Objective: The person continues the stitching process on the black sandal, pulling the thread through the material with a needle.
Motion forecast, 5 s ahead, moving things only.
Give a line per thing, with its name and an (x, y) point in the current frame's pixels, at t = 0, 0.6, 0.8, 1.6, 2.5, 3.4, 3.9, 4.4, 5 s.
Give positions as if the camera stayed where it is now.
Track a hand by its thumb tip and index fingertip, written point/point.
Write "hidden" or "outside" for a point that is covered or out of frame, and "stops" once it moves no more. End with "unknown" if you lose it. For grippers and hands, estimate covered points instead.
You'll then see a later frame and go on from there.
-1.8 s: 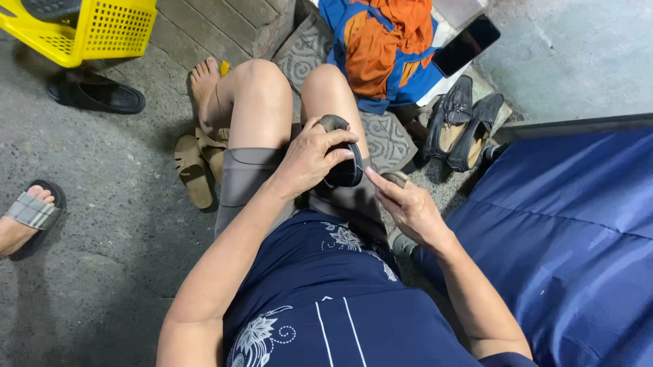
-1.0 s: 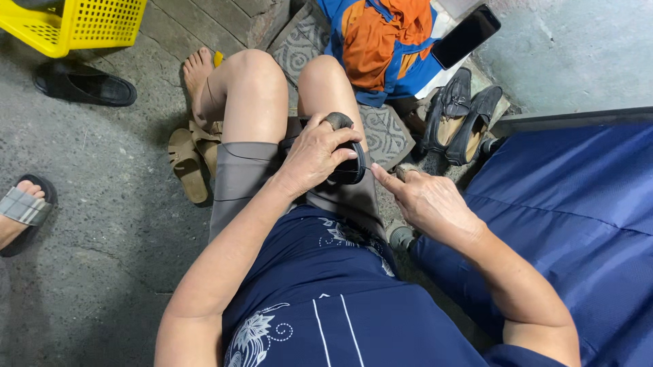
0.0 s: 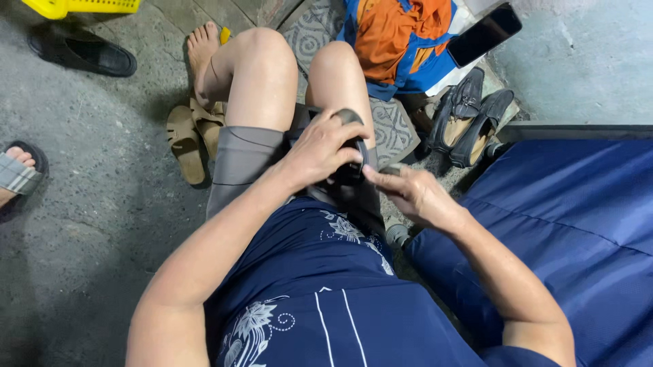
stitching awl with wooden handle: (386, 173) (389, 172) (389, 175) (440, 193) (388, 183) (398, 205) (431, 167) (398, 162) (388, 170)
black thread: (250, 145) (271, 156) (273, 162) (278, 147) (275, 147) (275, 143) (272, 142) (270, 140) (266, 144)
left hand: (365, 154)/(364, 139) (355, 207)/(350, 208) (372, 199)/(378, 198) (363, 161)/(359, 156) (359, 183)/(348, 176) (363, 180)/(362, 177) (333, 176)/(348, 153) (326, 149)/(325, 156) (346, 177)/(344, 180)
right hand: (384, 188)/(363, 172) (389, 187)/(374, 171) (390, 190)/(372, 172) (438, 205)/(419, 178) (375, 163)/(372, 163) (392, 174)/(388, 174) (447, 146)/(466, 111) (363, 163)/(364, 163) (358, 173)/(360, 175)

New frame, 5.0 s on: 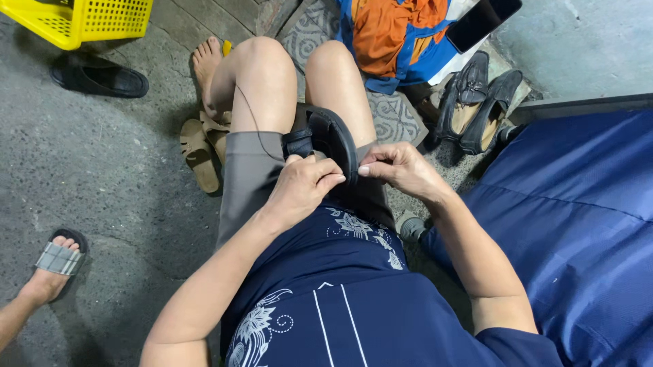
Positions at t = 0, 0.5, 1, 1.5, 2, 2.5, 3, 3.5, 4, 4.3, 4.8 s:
black leather strap sandal: (322, 145) (327, 144) (327, 145) (335, 151) (338, 151) (336, 149) (329, 145) stops
stitching awl with wooden handle: (388, 164) (397, 168) (404, 176) (389, 177) (388, 175) (392, 170) (389, 174) (387, 180) stops
black thread: (265, 149) (271, 152) (268, 166) (253, 164) (253, 164) (253, 164) (253, 164) (253, 164) (256, 173) (259, 178) (261, 181)
left hand: (345, 174)/(344, 178) (327, 179)/(317, 174) (141, 166)/(136, 170) (350, 144)/(355, 124) (358, 150)/(361, 134) (364, 156)/(366, 142) (361, 158)/(363, 145) (356, 165)/(356, 151) (342, 186)/(340, 190) (375, 210)/(381, 205) (355, 186)/(354, 173)
right hand: (358, 170)/(360, 171) (370, 175)/(373, 179) (393, 185)/(383, 150) (383, 193)/(369, 163) (392, 191)/(375, 164) (404, 182)/(376, 163) (383, 183)/(373, 174) (378, 189)/(372, 174) (384, 184)/(376, 167) (389, 185)/(375, 170) (390, 189)/(374, 173)

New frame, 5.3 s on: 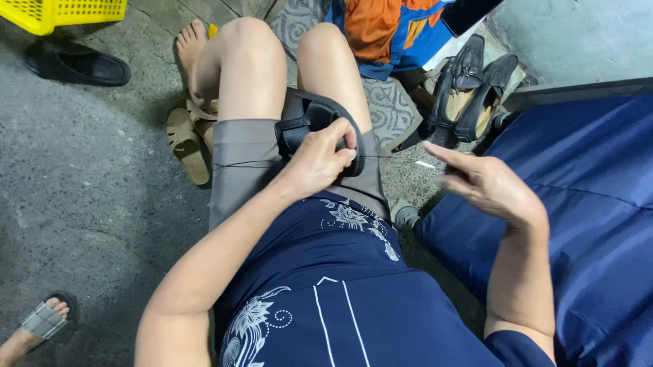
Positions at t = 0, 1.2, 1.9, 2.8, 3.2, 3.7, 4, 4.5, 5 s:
stitching awl with wooden handle: (445, 170) (378, 165) (377, 170) (395, 150) (391, 146) (387, 149) (384, 154) (407, 147) (411, 167)
black thread: (260, 162) (244, 163) (250, 167) (254, 152) (253, 157) (247, 151) (254, 150) (250, 150) (263, 157)
left hand: (350, 155)/(350, 151) (314, 143)/(319, 144) (350, 163)/(350, 161) (347, 157)/(341, 142) (350, 154)/(343, 153) (339, 157)/(343, 160) (342, 161)/(338, 161) (305, 172)/(292, 168) (190, 130)/(192, 132)
right hand: (445, 181)/(425, 148) (362, 141)/(363, 148) (361, 173)/(355, 154) (385, 155)/(368, 126) (366, 150)/(367, 149) (362, 153)/(364, 154) (359, 158)/(360, 159) (385, 152)/(383, 153) (393, 157)/(394, 124)

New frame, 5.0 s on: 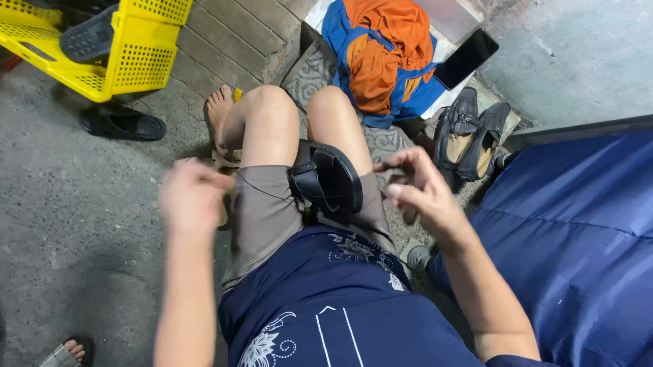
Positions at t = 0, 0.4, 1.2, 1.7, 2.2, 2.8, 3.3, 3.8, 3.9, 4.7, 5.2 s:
stitching awl with wooden handle: (405, 199) (381, 215) (390, 197) (386, 197) (380, 210) (387, 197) (388, 200) (406, 195) (394, 192) (382, 194) (380, 194)
black thread: (276, 196) (271, 191) (262, 182) (262, 182) (262, 182) (265, 190) (270, 191) (268, 185) (261, 190) stops
left hand: (214, 175)/(215, 176) (310, 165)/(307, 163) (352, 181)/(357, 169) (354, 184)/(358, 173) (349, 190)/(348, 176) (365, 234)/(371, 233) (350, 206)/(347, 194) (337, 182)/(336, 180) (327, 175)/(328, 169) (344, 199)/(345, 202) (360, 191)/(359, 190)
right hand: (388, 191)/(387, 163) (374, 218)/(372, 194) (398, 212)/(373, 187) (393, 208)/(367, 190) (377, 218)/(360, 201) (392, 206)/(369, 189) (392, 209)/(367, 193) (393, 212)/(384, 182) (371, 201)/(371, 180) (367, 173)/(364, 180) (357, 193)/(354, 187)

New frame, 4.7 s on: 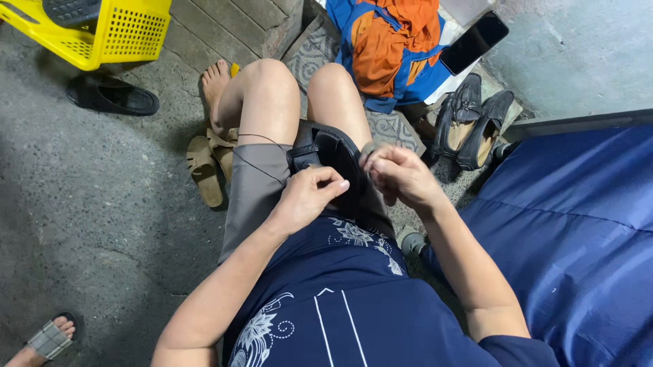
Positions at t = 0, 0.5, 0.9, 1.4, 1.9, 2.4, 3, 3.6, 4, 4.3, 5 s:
black leather strap sandal: (326, 158) (326, 157) (331, 158) (326, 159) (330, 162) (322, 160) (322, 169) (322, 169) (330, 176) stops
stitching awl with wooden handle: (386, 180) (384, 180) (510, 157) (388, 167) (386, 167) (384, 182) (407, 186) (370, 215) (376, 206) (379, 205) (387, 205)
black thread: (265, 171) (267, 172) (272, 142) (270, 152) (271, 153) (267, 168) (275, 166) (269, 182) (261, 168) stops
left hand: (347, 184)/(347, 187) (364, 176)/(363, 175) (333, 172)/(330, 171) (354, 180)/(347, 177) (328, 172)/(332, 179) (346, 186)/(339, 188) (288, 182)/(270, 168) (171, 170)/(159, 163) (344, 177)/(352, 164) (348, 178)/(354, 165) (352, 184)/(357, 170)
right hand: (372, 158)/(368, 165) (360, 178)/(357, 172) (537, 106)/(533, 117) (368, 175)/(366, 167) (361, 171)/(359, 171) (357, 181)/(357, 183) (382, 192)/(386, 198) (368, 216)/(369, 200) (375, 217)/(367, 196) (388, 219)/(372, 197) (397, 210)/(370, 195)

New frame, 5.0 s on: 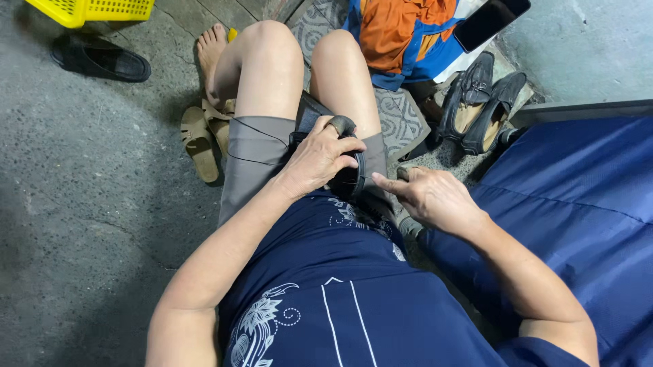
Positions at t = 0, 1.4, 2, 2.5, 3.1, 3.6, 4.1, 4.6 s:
stitching awl with wooden handle: (392, 189) (392, 179) (386, 186) (438, 192) (393, 183) (387, 186) (389, 193) (406, 211)
black thread: (260, 146) (271, 166) (271, 171) (270, 157) (264, 174) (267, 174) (266, 174) (352, 173)
left hand: (356, 165)/(362, 151) (333, 211)/(334, 211) (349, 187)/(350, 171) (360, 171)/(359, 161) (357, 190)/(345, 176) (366, 186)/(349, 179) (355, 176)/(357, 176) (349, 175)/(349, 170)
right hand: (401, 194)/(375, 177) (396, 187)/(373, 170) (386, 194)/(369, 178) (429, 205)/(409, 175) (372, 185)/(373, 183) (380, 161)/(379, 164) (378, 177)/(378, 170) (400, 169)/(392, 174)

